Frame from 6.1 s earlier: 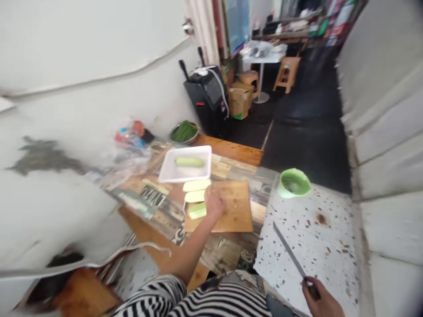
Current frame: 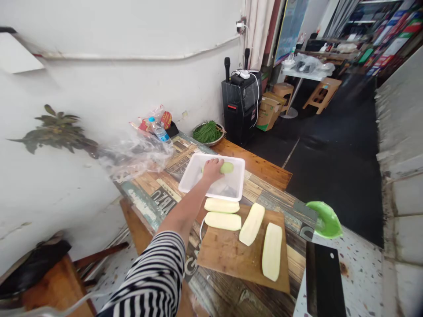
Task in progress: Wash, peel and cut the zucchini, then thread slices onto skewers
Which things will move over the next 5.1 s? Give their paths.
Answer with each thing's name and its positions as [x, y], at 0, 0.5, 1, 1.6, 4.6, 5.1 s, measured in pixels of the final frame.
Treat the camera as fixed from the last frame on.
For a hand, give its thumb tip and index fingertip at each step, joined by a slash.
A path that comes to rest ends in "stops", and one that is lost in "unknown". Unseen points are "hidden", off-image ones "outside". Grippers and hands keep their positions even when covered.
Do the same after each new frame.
cleaver with wooden handle: hidden [284, 268] [259, 276] [253, 276] [264, 279] [261, 274]
pale green zucchini: [218, 167] [222, 254] [214, 271] [213, 272] hidden [177, 236]
left hand: [223, 173]/[223, 162] [234, 259]/[229, 239] [227, 280]/[221, 255] [229, 282]/[223, 256] unknown

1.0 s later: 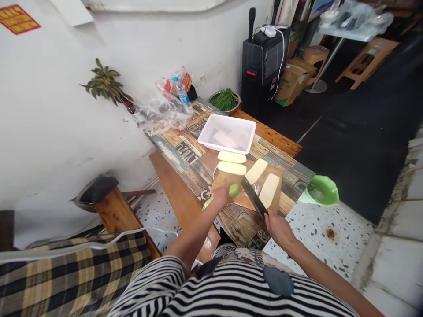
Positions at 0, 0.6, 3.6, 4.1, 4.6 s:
pale green zucchini: [223, 195] [222, 195] hidden [199, 166] [198, 167]
right hand: [266, 215]/[265, 215] [260, 213]/[260, 215] [276, 217]/[276, 209] [273, 213]/[274, 206] [278, 215]/[277, 207]

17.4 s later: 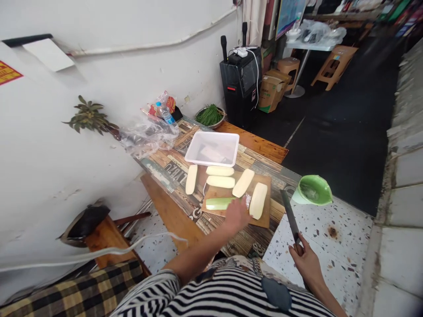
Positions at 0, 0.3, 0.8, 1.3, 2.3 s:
cleaver with wooden handle: [291, 217] [303, 225] [308, 228] [301, 224] [259, 218]
lengthwise zucchini half: [243, 182] [243, 182] [243, 182] [241, 185] [227, 183]
lengthwise zucchini half: [258, 201] [259, 197] [257, 185] [240, 176] [240, 180]
left hand: [256, 217]/[249, 196] [265, 209]/[255, 187] [263, 195]/[254, 177] [235, 190]/[236, 170] [220, 191]/[227, 176]
right hand: [291, 245]/[298, 235] [302, 258]/[311, 248] [308, 261]/[315, 253] [300, 253]/[307, 245] [273, 249]/[271, 235]

